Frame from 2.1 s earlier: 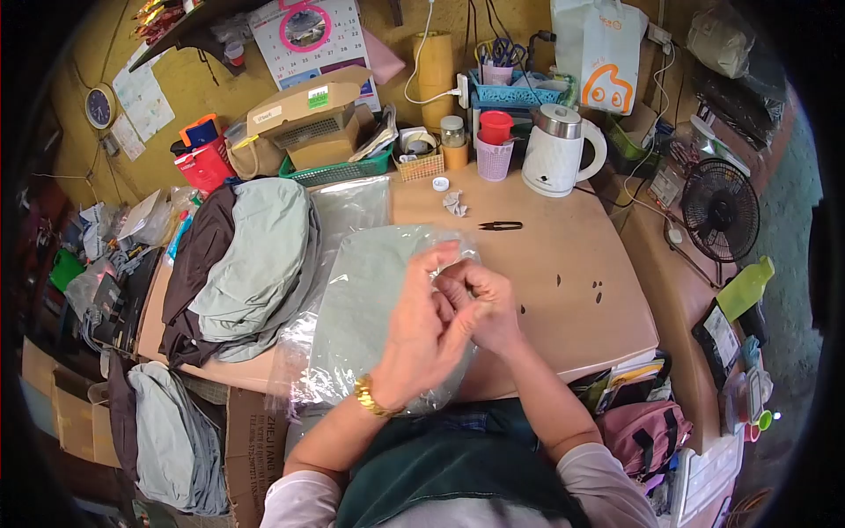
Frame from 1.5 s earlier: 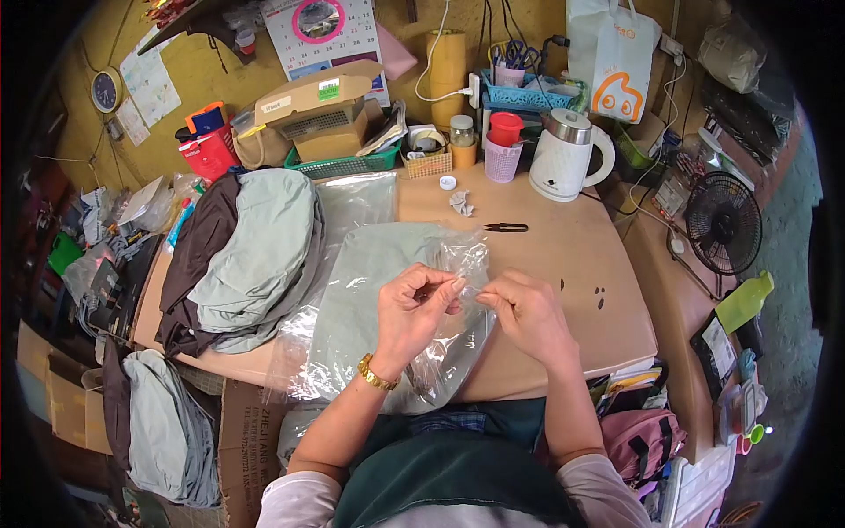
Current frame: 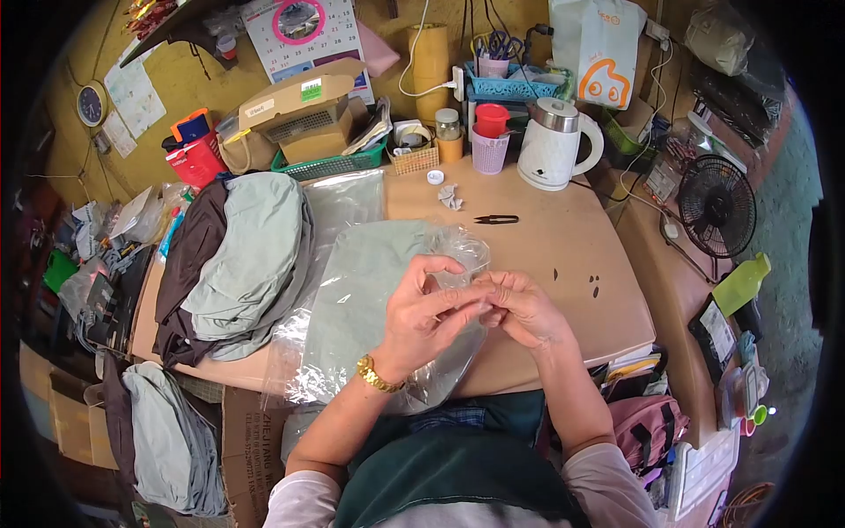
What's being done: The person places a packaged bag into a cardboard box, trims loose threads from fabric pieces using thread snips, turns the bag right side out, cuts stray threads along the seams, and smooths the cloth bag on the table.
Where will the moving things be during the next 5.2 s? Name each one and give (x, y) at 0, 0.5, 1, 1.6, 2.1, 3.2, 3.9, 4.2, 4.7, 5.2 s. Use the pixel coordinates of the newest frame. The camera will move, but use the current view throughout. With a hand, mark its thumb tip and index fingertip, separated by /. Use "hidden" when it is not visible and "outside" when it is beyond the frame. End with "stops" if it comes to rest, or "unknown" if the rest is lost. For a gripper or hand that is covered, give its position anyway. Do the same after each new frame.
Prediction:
pale green bag in clear plastic packaging: (379, 306) (383, 302) (407, 213) (478, 323) (471, 316) (466, 284) (470, 288) (473, 290) (464, 299) (382, 360)
left hand: (473, 309)/(484, 278) (473, 277)/(456, 245) (229, 54)/(255, 16) (324, 302)/(331, 298) (327, 281)/(339, 286) (394, 307)/(394, 296) (426, 275)/(422, 245) (385, 277)/(366, 256) (356, 290)/(307, 260) (248, 393)/(239, 368)
right hand: (488, 285)/(477, 295) (501, 256)/(498, 265) (526, 277)/(500, 266) (505, 219)/(505, 218) (486, 278)/(495, 251) (503, 240)/(514, 218) (484, 225)/(491, 210) (485, 239)/(493, 219) (513, 224)/(510, 210) (509, 304)/(496, 286)

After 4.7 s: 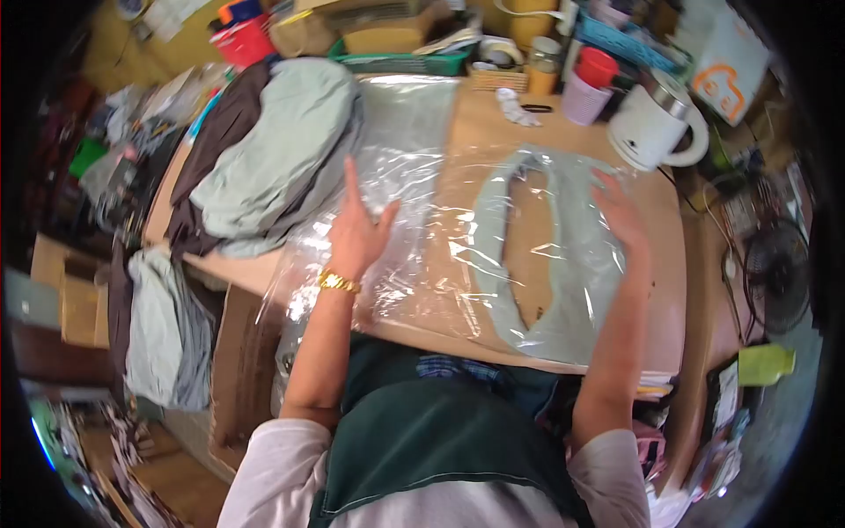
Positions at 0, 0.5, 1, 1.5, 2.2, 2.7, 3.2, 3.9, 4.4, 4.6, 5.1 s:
pale green bag in clear plastic packaging: (515, 253) (444, 271) (196, 392) (264, 382) (274, 352) (294, 367) stops
black thread snips: (535, 108) (535, 108) (535, 108) (535, 108) (535, 108) (535, 108) (533, 113) (551, 195) (561, 280) (563, 254) (536, 280)
brown and pale green cloth bag: (264, 152) (264, 152) (264, 152) (264, 152) (264, 152) (264, 152) (266, 148) (429, 259) (505, 297) (511, 294) (507, 303)
left hand: (395, 209)/(344, 162) (244, 305)/(240, 274) (246, 434)/(239, 430) (306, 428)/(288, 433) (328, 347)/(316, 357) (277, 340)/(257, 340) (289, 192)/(283, 178) (432, 289)/(435, 238) (432, 323)/(416, 272) (422, 336)/(415, 292) (475, 257)/(464, 258)
right hand: (593, 190)/(593, 173) (566, 284)/(558, 256) (262, 327)/(256, 322) (293, 418)/(284, 407) (408, 330)/(418, 312) (534, 173)/(530, 164) (539, 124)/(537, 110) (583, 111)/(591, 110) (559, 285)/(557, 261) (554, 265)/(557, 245) (523, 278)/(532, 263)

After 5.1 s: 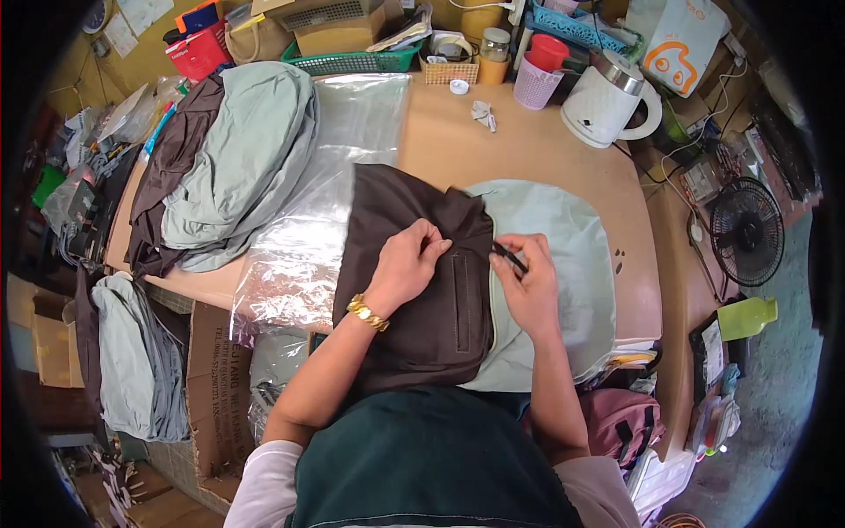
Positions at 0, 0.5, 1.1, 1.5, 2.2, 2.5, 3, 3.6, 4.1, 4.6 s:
black thread snips: (510, 257) (496, 272) (512, 248) (531, 246) (484, 230) (479, 250) (471, 214) (425, 223) (498, 208) (521, 201)
brown and pale green cloth bag: (479, 290) (472, 288) (475, 285) (477, 282) (493, 291) (490, 293) (488, 297) (493, 298) (497, 289) (500, 291)
left hand: (444, 243)/(432, 245) (446, 244)/(437, 235) (438, 235)/(427, 218) (377, 182)/(355, 172) (358, 232)/(341, 191) (390, 207)/(401, 202) (375, 207)/(384, 223) (404, 209)/(410, 222) (282, 164)/(313, 176) (308, 165)/(320, 185)
right hand: (496, 257)/(504, 240) (472, 279)/(489, 256) (487, 262)/(507, 244) (521, 253)/(533, 239) (452, 235)/(469, 239) (446, 253)/(461, 248) (460, 232)/(480, 210) (443, 242)/(453, 235) (456, 211)/(471, 217) (482, 201)/(495, 215)

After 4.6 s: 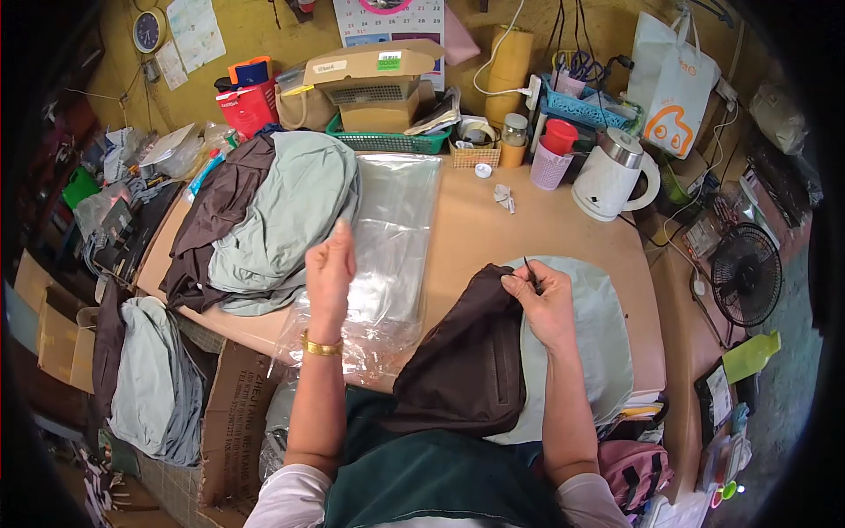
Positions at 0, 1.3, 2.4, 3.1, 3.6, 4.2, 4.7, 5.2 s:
black thread snips: (532, 276) (481, 279) (543, 274) (532, 281) (532, 281) (531, 284) (514, 289) (517, 279)
left hand: (368, 240)/(376, 257) (458, 273)/(459, 283) (390, 245)/(395, 250) (456, 262)/(451, 260) (456, 262)/(459, 273) (465, 287)/(462, 265) (469, 285)/(473, 293) (466, 287)/(468, 282)
right hand: (503, 276)/(512, 287) (488, 291)/(494, 274) (510, 271)/(525, 285) (498, 275)/(515, 289) (500, 276)/(514, 287) (499, 279)/(512, 290) (484, 284)/(496, 287) (489, 275)/(496, 285)

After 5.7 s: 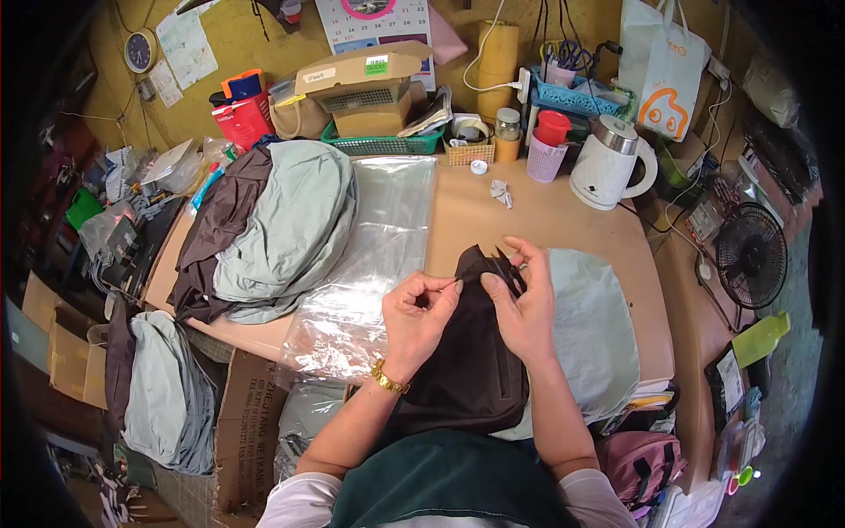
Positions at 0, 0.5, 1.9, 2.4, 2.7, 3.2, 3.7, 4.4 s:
black thread snips: (510, 271) (502, 286) (538, 281) (535, 274) (459, 290) (454, 309) (447, 309) (471, 272)
brown and pale green cloth bag: (519, 350) (519, 354) (533, 336) (542, 334) (534, 332) (523, 333) (519, 335) (538, 336)
left hand: (458, 286)/(454, 288) (455, 293)/(455, 293) (463, 280)/(438, 261) (423, 280)/(422, 299) (421, 280)/(421, 301) (422, 313)/(419, 312) (427, 311)/(419, 310) (452, 290)/(436, 276)
right hand: (493, 264)/(500, 259) (484, 286)/(497, 270) (535, 285)/(537, 265) (527, 282)/(533, 262) (462, 299)/(463, 280) (460, 320)/(459, 303) (461, 311)/(457, 303) (464, 274)/(475, 266)

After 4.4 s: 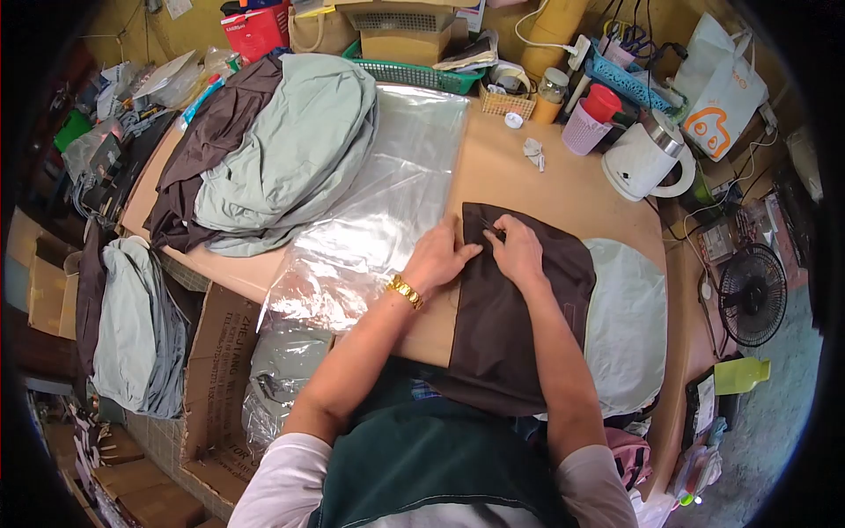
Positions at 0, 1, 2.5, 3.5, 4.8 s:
black thread snips: (494, 232) (467, 255) (526, 235) (532, 264) (505, 257)
left hand: (474, 249)/(456, 229) (439, 250)/(431, 252) (479, 246)/(437, 204) (465, 283)/(450, 293) (452, 265)/(450, 279)
right hand: (486, 233)/(499, 226) (467, 263)/(476, 242) (511, 229)/(529, 223) (531, 265)/(532, 262) (499, 262)/(507, 246)

